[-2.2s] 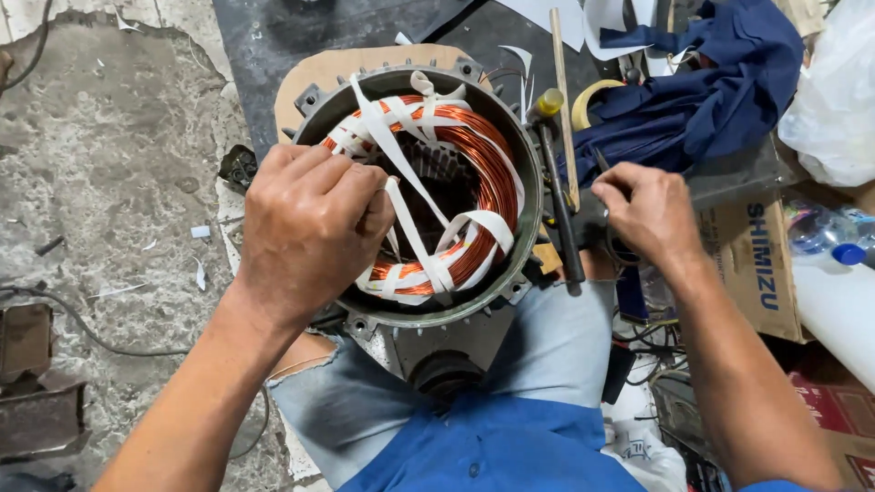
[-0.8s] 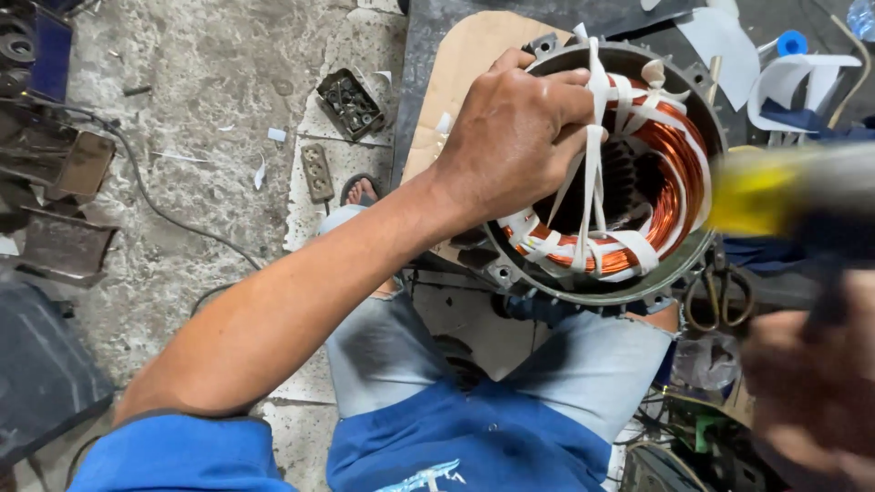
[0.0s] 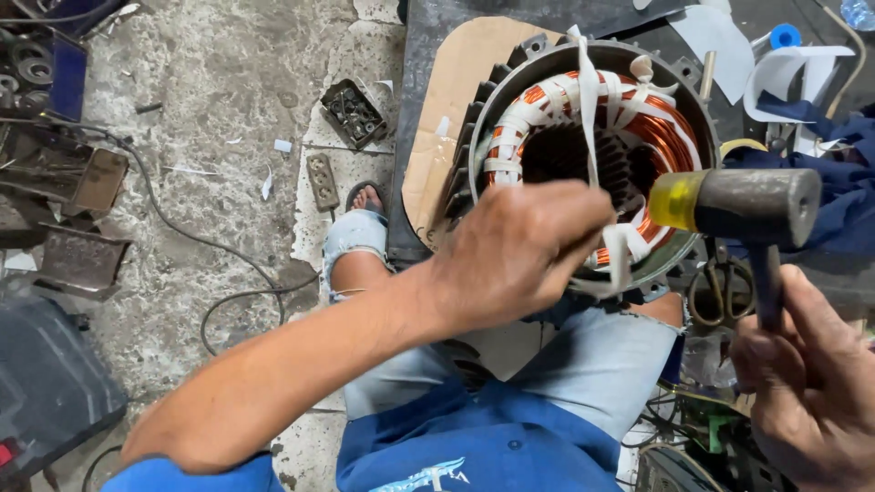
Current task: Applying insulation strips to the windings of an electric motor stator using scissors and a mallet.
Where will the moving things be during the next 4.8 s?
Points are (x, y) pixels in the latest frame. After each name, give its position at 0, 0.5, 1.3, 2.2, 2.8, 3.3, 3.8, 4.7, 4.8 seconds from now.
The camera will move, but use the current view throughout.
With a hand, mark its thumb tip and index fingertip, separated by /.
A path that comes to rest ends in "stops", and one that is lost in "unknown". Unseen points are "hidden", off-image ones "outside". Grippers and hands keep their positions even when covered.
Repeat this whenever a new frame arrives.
yellow-faced mallet: (759, 239) (615, 236) (813, 193) (771, 353) stops
white cloth binding strip: (617, 257) (546, 328) (555, 295) (560, 293) (556, 301) (543, 297) stops
left hand: (588, 235)/(587, 233) (559, 312)/(554, 303) (539, 298)/(544, 289) (550, 302)/(554, 289) (523, 314)/(556, 295) (544, 259)/(556, 247) (540, 251)/(545, 242) (534, 237)/(533, 239) (533, 240)/(533, 238)
right hand: (749, 338)/(767, 257) (740, 328)/(697, 241) (811, 274)/(834, 226) (614, 279)/(587, 263) (579, 254)/(585, 259) (581, 258)/(590, 261) (648, 196)/(622, 195) (628, 193)/(636, 208) (603, 216)/(609, 218)

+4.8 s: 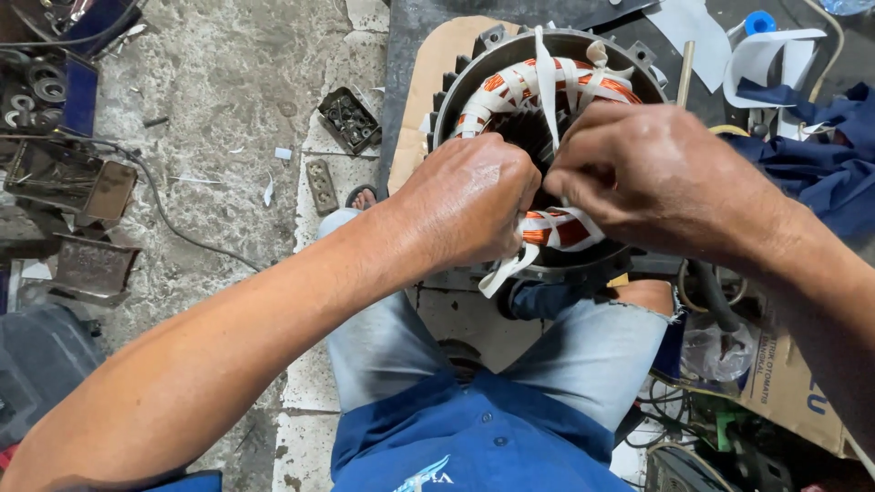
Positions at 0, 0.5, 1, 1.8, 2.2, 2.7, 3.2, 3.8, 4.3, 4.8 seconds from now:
left hand: (498, 218)/(497, 215) (499, 218)/(504, 209) (501, 222)/(514, 211) (501, 223)/(515, 206) (499, 220)/(514, 206) (499, 221)/(514, 209) (498, 228)/(509, 208) (501, 231)/(503, 211) (506, 239)/(520, 209) (505, 232)/(514, 220)
right hand: (561, 188)/(570, 191) (574, 218)/(557, 212) (575, 218)/(565, 216) (574, 208)/(578, 221) (579, 186)/(583, 197) (570, 202)/(581, 215) (570, 199)/(589, 216) (575, 201)/(591, 223) (582, 199)/(579, 218) (581, 207)/(576, 206)

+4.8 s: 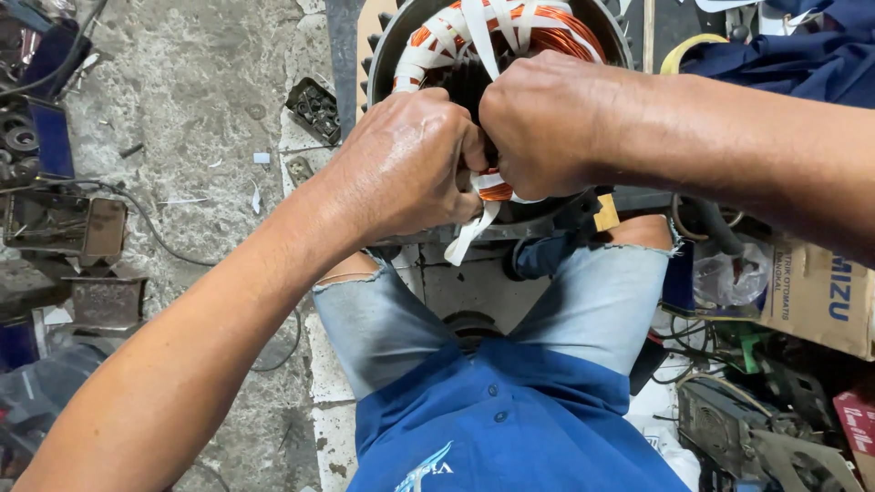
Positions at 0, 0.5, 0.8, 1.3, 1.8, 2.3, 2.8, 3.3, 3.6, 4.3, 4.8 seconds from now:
white cloth binding strip: (473, 232) (481, 230) (482, 231) (505, 140) (505, 141) (503, 140) (492, 177) (494, 152) (488, 134) (490, 150) (485, 143)
left hand: (457, 194)/(464, 179) (454, 194)/(466, 174) (456, 196)/(466, 177) (456, 196)/(465, 164) (457, 193)/(456, 171) (450, 193)/(460, 165) (447, 197)/(454, 175) (450, 203)/(458, 174) (449, 204)/(462, 174) (456, 212)/(463, 178) (455, 207)/(462, 180)
right hand: (530, 153)/(528, 154) (525, 139)/(535, 150) (532, 148)/(541, 148) (538, 208)/(509, 208) (539, 230)/(523, 217) (549, 219)/(536, 224) (520, 142)/(513, 142) (511, 124)/(522, 136) (496, 82)/(515, 94) (509, 131)/(495, 134) (505, 106)/(501, 100)

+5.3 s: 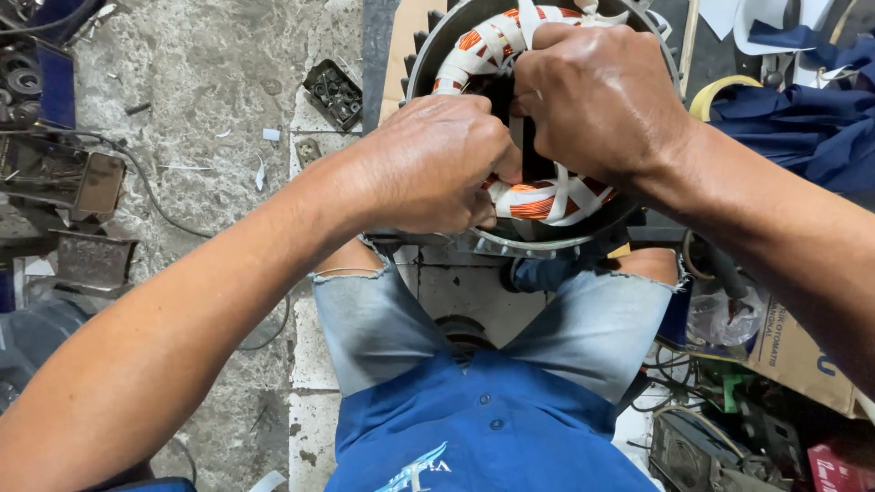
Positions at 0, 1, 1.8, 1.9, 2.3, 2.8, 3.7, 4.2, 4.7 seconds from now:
white cloth binding strip: (517, 137) (517, 162) (504, 164) (503, 176) (501, 162) (514, 125) (552, 147) (586, 184) (573, 180)
left hand: (478, 215)/(497, 183) (504, 195)/(492, 170) (520, 120)/(480, 150) (518, 125)/(480, 153) (503, 117)/(487, 138) (501, 93)/(490, 107) (537, 148)/(537, 138) (553, 193)/(543, 186) (526, 189)/(509, 190)
right hand: (542, 99)/(544, 98) (554, 114)/(541, 123) unknown

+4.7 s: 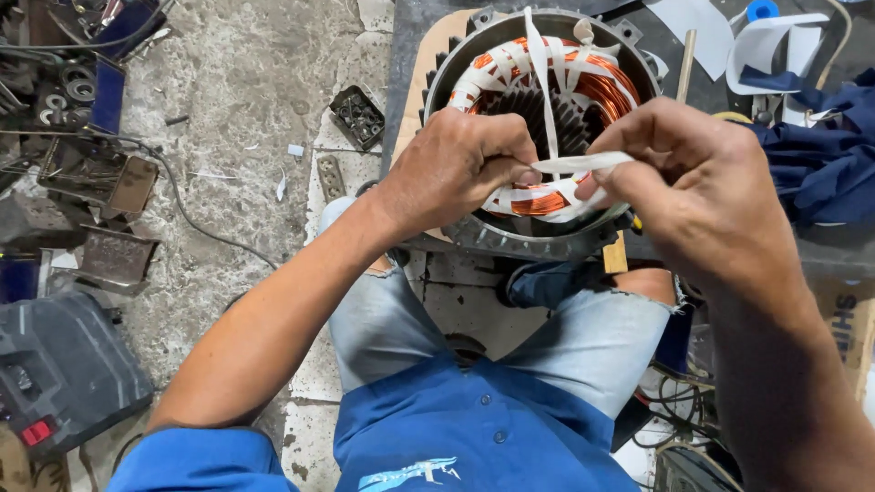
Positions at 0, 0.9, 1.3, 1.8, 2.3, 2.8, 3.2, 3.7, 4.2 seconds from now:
white cloth binding strip: (574, 164) (567, 171) (571, 163) (541, 249) (519, 338) (514, 350) (516, 300) (569, 181) (584, 176)
left hand: (532, 175)/(517, 174) (523, 182)/(517, 175) (525, 155)/(512, 139) (516, 199)/(519, 194) (481, 269)/(491, 277) (469, 303)/(471, 305) (494, 261)/(499, 269) (525, 155)/(519, 148) (532, 175)/(527, 174)
right hand: (614, 177)/(598, 161) (560, 185)/(571, 164) (596, 181)/(601, 141) (558, 281)/(568, 269) (523, 356)/(532, 353) (318, 313)/(329, 310) (265, 269)/(284, 265) (586, 197)/(585, 193) (616, 187)/(612, 188)

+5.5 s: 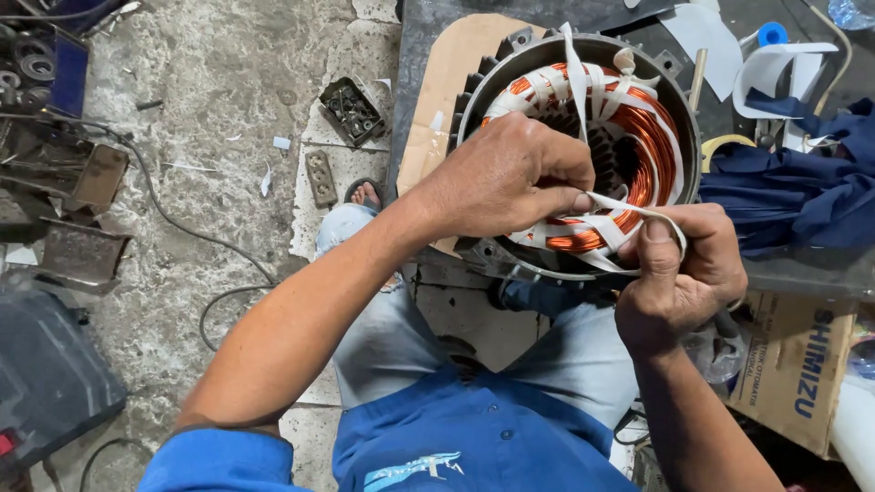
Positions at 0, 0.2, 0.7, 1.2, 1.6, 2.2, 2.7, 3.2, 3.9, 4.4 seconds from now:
white cloth binding strip: (632, 209) (633, 212) (612, 220) (613, 200) (567, 256) (603, 236) (620, 264) (592, 274) (570, 291) (564, 285)
left hand: (576, 203)/(567, 205) (576, 205)/(566, 209) (574, 204)/(572, 209) (575, 209)/(571, 215) (551, 234)/(562, 214) (557, 204)/(556, 200) (577, 237)/(586, 230) (582, 222)/(576, 216) (568, 243)/(564, 233) (571, 237)/(550, 222)
right hand: (661, 221)/(655, 221) (659, 223)/(652, 224) (600, 232)/(632, 170) (614, 215)/(613, 186) (576, 293)/(569, 267) (602, 250)/(596, 229) (635, 288)/(637, 266) (599, 311)/(601, 307) (608, 224)/(604, 220) (604, 200)/(618, 204)

